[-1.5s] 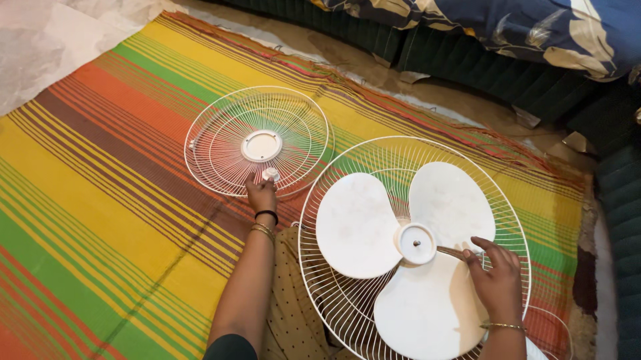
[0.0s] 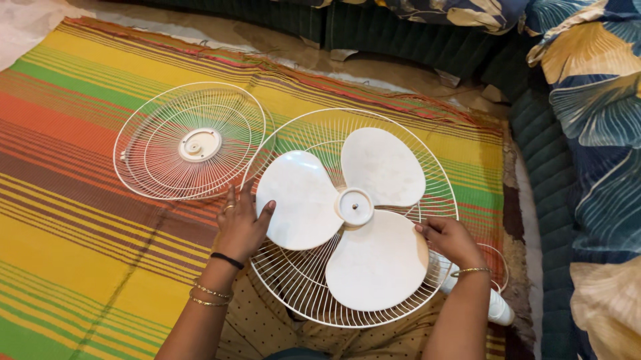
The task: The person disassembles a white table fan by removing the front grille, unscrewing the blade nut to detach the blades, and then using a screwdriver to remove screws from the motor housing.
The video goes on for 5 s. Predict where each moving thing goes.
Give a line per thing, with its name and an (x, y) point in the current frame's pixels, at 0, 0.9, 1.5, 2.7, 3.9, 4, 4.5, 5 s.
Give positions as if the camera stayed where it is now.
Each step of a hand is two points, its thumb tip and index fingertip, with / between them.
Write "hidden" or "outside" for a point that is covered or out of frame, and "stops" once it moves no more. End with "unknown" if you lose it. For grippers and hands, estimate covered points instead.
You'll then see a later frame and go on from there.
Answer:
white three-blade fan propeller: (355, 207) (363, 201) (249, 100) (183, 162) stops
white wire rear grille with open hub: (350, 217) (350, 217) (340, 210) (339, 207) (344, 205) stops
left hand: (272, 205)/(249, 181) (251, 201)/(227, 173) (168, 185)/(171, 167) (251, 264)/(245, 207) (404, 274)/(401, 246) (383, 255)/(379, 224) (341, 235)/(355, 174) (356, 229)/(354, 172)
right hand: (416, 227)/(420, 237) (447, 223)/(444, 223) (430, 195)/(426, 191) (473, 217)/(453, 231) (466, 223)/(460, 227) (478, 211)/(475, 215) (366, 235)/(373, 211) (367, 236)/(372, 212)

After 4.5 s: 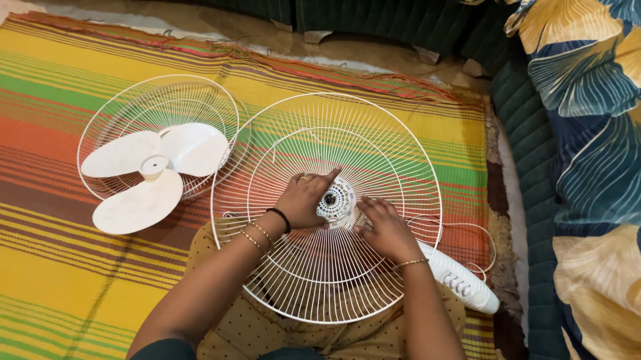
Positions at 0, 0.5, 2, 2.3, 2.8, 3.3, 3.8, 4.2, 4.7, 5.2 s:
round perforated white lock nut: (332, 199) (335, 198) (335, 203) (334, 199) (337, 203) (331, 198) (334, 198) (327, 205) (291, 213) (299, 236)
left hand: (327, 231)/(337, 165) (343, 222)/(336, 163) (323, 225)/(358, 173) (347, 206)/(323, 148) (337, 225)/(353, 164) (328, 235)/(343, 157) (342, 218)/(335, 157) (339, 222)/(322, 163) (308, 232)/(281, 181) (236, 235)/(235, 221)
right hand: (353, 228)/(359, 202) (355, 229)/(359, 203) (354, 230)/(356, 206) (356, 231)/(356, 206) (357, 229)/(358, 205) (373, 206)/(374, 191) (417, 187)/(417, 181) (417, 186)/(438, 168) (423, 200)/(429, 200) (447, 197)/(438, 199)

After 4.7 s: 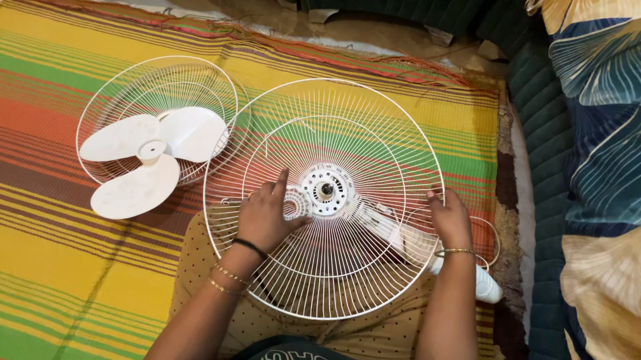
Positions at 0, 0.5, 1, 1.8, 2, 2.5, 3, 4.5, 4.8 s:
white wire rear grille with open hub: (325, 193) (336, 202) (313, 174) (138, 135) (136, 141) stops
round perforated white lock nut: (292, 204) (300, 227) (268, 222) (166, 172) (164, 172) (153, 165) stops
white fan motor housing with stand: (399, 235) (399, 235) (399, 235) (399, 235) (399, 235) (399, 235) (399, 235) (393, 216) (386, 210)
screwdriver with American flag handle: hidden hidden hidden (245, 208) (254, 214) (284, 229) (231, 239) (279, 158) (281, 157)
left hand: (309, 225)/(282, 171) (235, 226)/(235, 211) (181, 250)/(200, 219) (136, 203)/(143, 193) (143, 194)/(148, 189) (174, 204)/(184, 191) (254, 264)/(251, 218) (292, 175)/(292, 168) (296, 176)/(297, 163)
right hand: (429, 192)/(436, 192) (455, 189)/(445, 191) (387, 223)/(372, 221) (301, 237)/(303, 230) (309, 236)/(315, 229) (297, 230)/(297, 214) (218, 226)/(206, 208) (342, 207)/(356, 177) (343, 203)/(355, 174)

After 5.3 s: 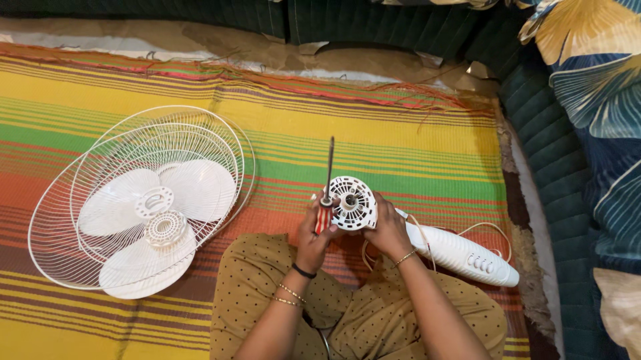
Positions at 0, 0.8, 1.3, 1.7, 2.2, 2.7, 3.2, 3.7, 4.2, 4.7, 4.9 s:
white fan motor housing with stand: (413, 234) (415, 237) (412, 254) (419, 252) (399, 249) (392, 250) (392, 251) (393, 248) (385, 245) stops
screwdriver with American flag handle: (327, 205) (308, 178) (319, 187) (338, 196) (403, 219) (396, 214) (394, 214) (381, 205) (387, 214) (380, 208) (381, 208)
left hand: (333, 226)/(322, 194) (311, 185)/(322, 190) (323, 199)/(331, 202) (347, 208)/(371, 194) (334, 205)/(329, 194) (346, 212)/(349, 209) (347, 213)/(349, 211) (345, 208)/(348, 200) (355, 225)/(361, 219) stops
right hand: (365, 232)/(376, 192) (366, 230)/(376, 199) (358, 268)/(367, 211) (352, 240)/(367, 206) (440, 223)/(463, 214) (427, 217)/(449, 209) (420, 221)/(445, 209) (400, 229)/(415, 202) (389, 231)/(422, 192) (379, 230)/(410, 193) (383, 226)/(419, 189)

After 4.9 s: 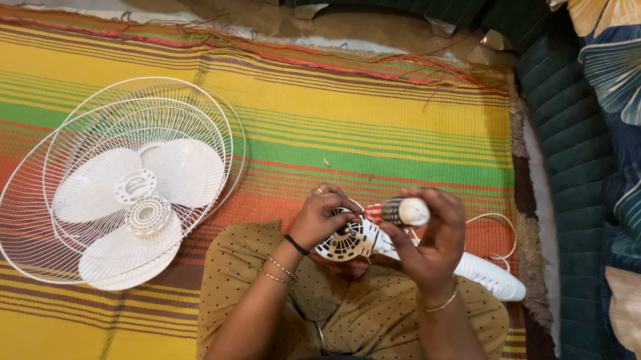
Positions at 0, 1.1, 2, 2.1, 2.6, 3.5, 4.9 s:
white fan motor housing with stand: (383, 243) (380, 246) (406, 258) (405, 257) (404, 257) (401, 254) (383, 247)
screwdriver with American flag handle: (382, 212) (381, 214) (470, 196) (472, 194) (474, 195) (432, 207) (380, 217)
left hand: (355, 220)/(357, 213) (360, 221)/(349, 214) (346, 221)/(354, 210) (344, 219)/(354, 209) (339, 218)/(353, 208) (334, 188)/(334, 171) (339, 213)/(342, 185)
right hand: (382, 231)/(426, 193) (367, 225)/(413, 182) (506, 205)/(556, 186) (507, 200)/(555, 183) (507, 198)/(558, 177) (459, 214)/(504, 182) (380, 231)/(427, 198)

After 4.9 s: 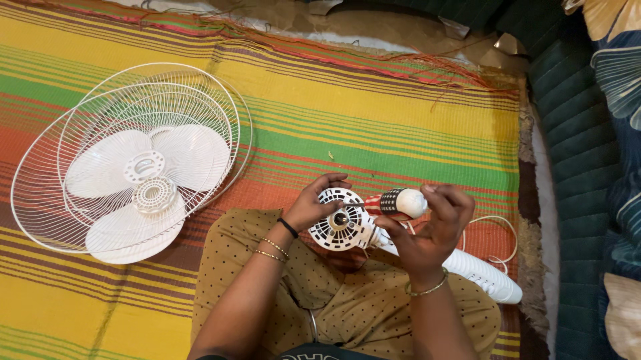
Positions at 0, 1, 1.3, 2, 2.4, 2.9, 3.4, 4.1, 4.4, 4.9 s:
white fan motor housing with stand: (383, 240) (394, 241) (394, 242) (397, 245) stops
screwdriver with American flag handle: (379, 204) (393, 197) (389, 201) (438, 189) (399, 203) (400, 203) (399, 203) (393, 206) (404, 206) (428, 202)
right hand: (378, 219)/(426, 186) (425, 210)/(440, 179) (404, 209)/(437, 181) (479, 204)/(513, 185) (431, 220)/(459, 192) (430, 221)/(456, 193) (428, 219)/(454, 192) (423, 220)/(445, 204) (447, 225)/(465, 210) (487, 219)/(511, 207)

